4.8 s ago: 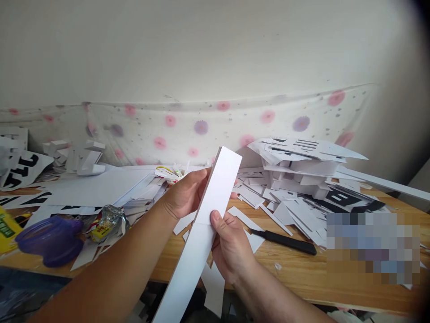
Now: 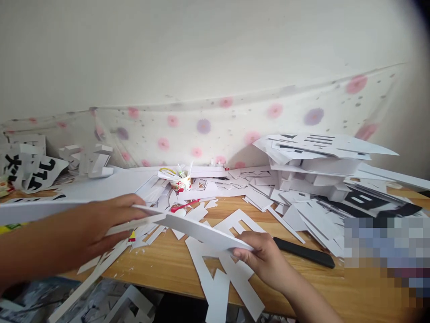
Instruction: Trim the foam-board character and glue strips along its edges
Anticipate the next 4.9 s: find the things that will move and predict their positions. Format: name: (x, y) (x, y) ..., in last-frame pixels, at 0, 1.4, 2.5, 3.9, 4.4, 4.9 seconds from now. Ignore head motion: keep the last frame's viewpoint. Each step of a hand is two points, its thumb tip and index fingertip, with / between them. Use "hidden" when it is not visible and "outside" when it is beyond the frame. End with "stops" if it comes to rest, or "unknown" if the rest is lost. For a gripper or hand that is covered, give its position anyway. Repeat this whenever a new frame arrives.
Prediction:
long white foam-board strip: (60, 208) (150, 190) stops
short white foam-board piece: (208, 233) (167, 227) (192, 249) (211, 267) (224, 279) outside
left hand: (128, 213)/(141, 194) (170, 212)/(171, 205) (183, 232)/(174, 213) (229, 272)/(228, 285) (238, 260)/(244, 260) outside
right hand: (233, 250)/(234, 264) (193, 226)/(194, 239) (217, 257)/(213, 267) (223, 256)/(223, 262) (247, 249)/(247, 258) outside

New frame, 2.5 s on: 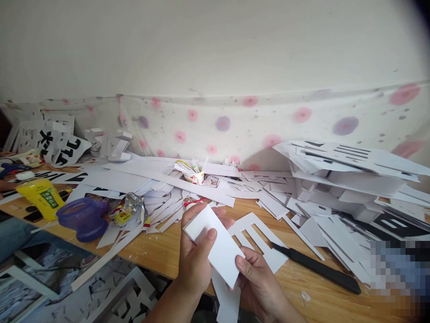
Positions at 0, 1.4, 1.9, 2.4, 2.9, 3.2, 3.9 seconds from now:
short white foam-board piece: (215, 246) (232, 267) (248, 283) outside outside outside (247, 311)
left hand: (212, 227)/(200, 206) (252, 276)/(249, 289) (264, 266)/(268, 266) outside outside/(287, 305) outside/(269, 280) outside/(242, 282)
right hand: (238, 258)/(231, 267) (244, 258)/(245, 264) (274, 256)/(271, 266) outside outside outside (302, 262)/(299, 254)

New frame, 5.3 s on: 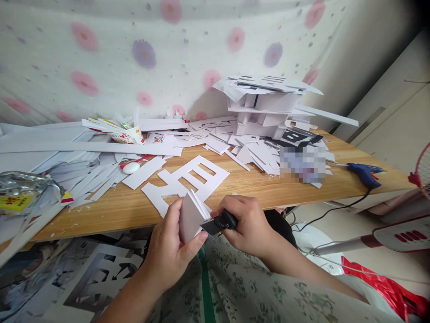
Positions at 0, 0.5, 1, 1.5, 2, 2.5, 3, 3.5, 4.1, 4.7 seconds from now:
black utility knife: (225, 222) (224, 226) (227, 228) (229, 228) (227, 224) (227, 224) (228, 221) (232, 206) (232, 220) (225, 223)
short white foam-board piece: (191, 220) (192, 225) (198, 234) (202, 238) (204, 241) (207, 245) (209, 248) (238, 284) (203, 244) (198, 244)
short white foam-board piece: (200, 205) (203, 210) (210, 217) (215, 223) (217, 225) (220, 229) (223, 231) (257, 276) (216, 233) (213, 235)
left hand: (201, 229)/(190, 200) (202, 233)/(192, 203) (205, 246)/(198, 209) (209, 254)/(204, 214) (211, 257)/(208, 216) (215, 260)/(209, 218) (217, 264)/(210, 221) (242, 297)/(230, 240) (214, 259)/(204, 217) (211, 256)/(199, 215)
right hand: (219, 220)/(218, 222) (221, 226)/(220, 226) (225, 229)/(220, 228) (220, 226)/(223, 228) (218, 222)/(223, 227) (222, 225)/(222, 225) (220, 222)/(222, 223) (225, 207)/(227, 209) (222, 224)/(226, 226) (210, 234)/(198, 215)

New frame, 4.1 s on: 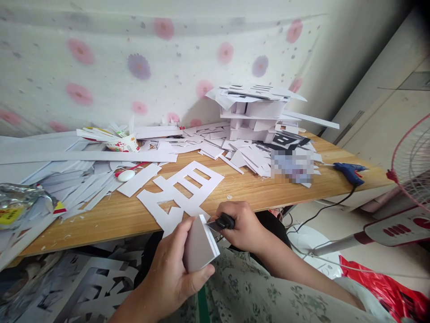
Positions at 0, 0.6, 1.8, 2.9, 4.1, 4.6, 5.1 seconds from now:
black utility knife: (225, 222) (216, 222) (221, 249) (215, 236) (219, 237) (221, 239) (224, 236)
short white foam-board piece: (198, 247) (192, 245) (188, 264) (191, 243) (196, 257) (198, 259) (200, 258)
left hand: (208, 260)/(199, 220) (206, 257)/(194, 218) (191, 256)/(219, 261) (201, 267)/(198, 225) (209, 280)/(204, 231) (211, 286)/(205, 234) (210, 286)/(203, 229)
right hand: (216, 226)/(220, 228) (202, 233)/(192, 217) (209, 250)/(207, 251) (218, 229)/(218, 228) (223, 238)/(217, 234) (220, 237)/(223, 237) (221, 230)/(225, 232)

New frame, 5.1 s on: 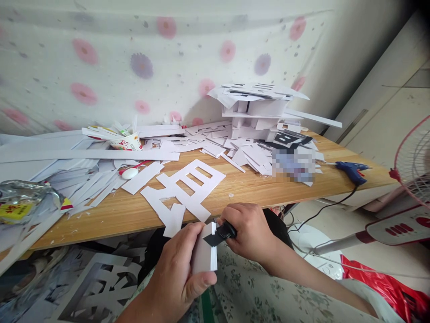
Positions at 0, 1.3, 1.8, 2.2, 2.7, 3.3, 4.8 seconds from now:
black utility knife: (226, 231) (269, 188) (272, 188) (272, 188) (272, 188) (272, 188) (232, 204)
short white foam-board piece: (203, 252) (195, 263) (194, 268) (194, 279) (184, 276) (224, 179) (176, 219)
left hand: (213, 278)/(206, 225) (175, 218)/(211, 225) (174, 228)/(209, 249) (185, 269)/(220, 272) (195, 255)/(207, 258) (235, 184)/(237, 182) (180, 216)/(183, 210)
right hand: (223, 226)/(227, 228) (249, 186)/(251, 178) (200, 236)/(192, 224) (200, 243)/(192, 231) (209, 243)/(196, 209) (228, 182)/(224, 170) (226, 210)/(221, 199)

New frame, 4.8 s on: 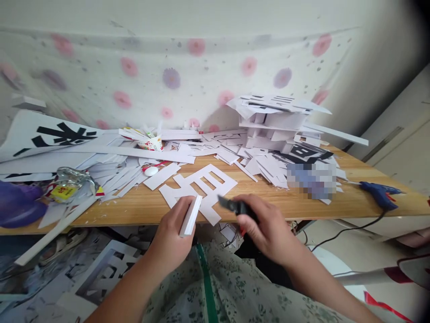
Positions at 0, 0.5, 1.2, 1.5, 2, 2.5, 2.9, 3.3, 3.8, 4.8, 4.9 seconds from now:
black utility knife: (245, 210) (229, 229) (238, 232) (240, 230) (269, 199) (279, 198) stops
short white foam-board piece: (192, 216) (197, 223) (200, 234) (201, 236) (188, 230) (196, 244) (194, 233) (205, 225) (226, 173) (228, 161) (228, 161)
short white foam-board piece: hidden hidden hidden hidden hidden hidden (191, 244) (199, 233) (173, 151) (197, 167) (196, 165)
left hand: (196, 214)/(199, 209) (197, 218)/(202, 208) (199, 222)/(208, 217) (199, 224)/(209, 220) (206, 230)/(209, 232) (201, 232)/(210, 223) (194, 244)/(203, 226) (190, 232)/(199, 224) (165, 148)/(163, 149) (183, 170)/(183, 169) (185, 170)/(185, 170)
right hand: (240, 215)/(234, 203) (216, 243)/(222, 231) (229, 247)/(227, 228) (233, 244)/(230, 225) (255, 195)/(260, 195) (255, 196)/(256, 187) (207, 246)/(211, 236) (219, 225)/(224, 224) (238, 169)/(239, 172) (238, 164)/(238, 162) (238, 165)/(237, 163)

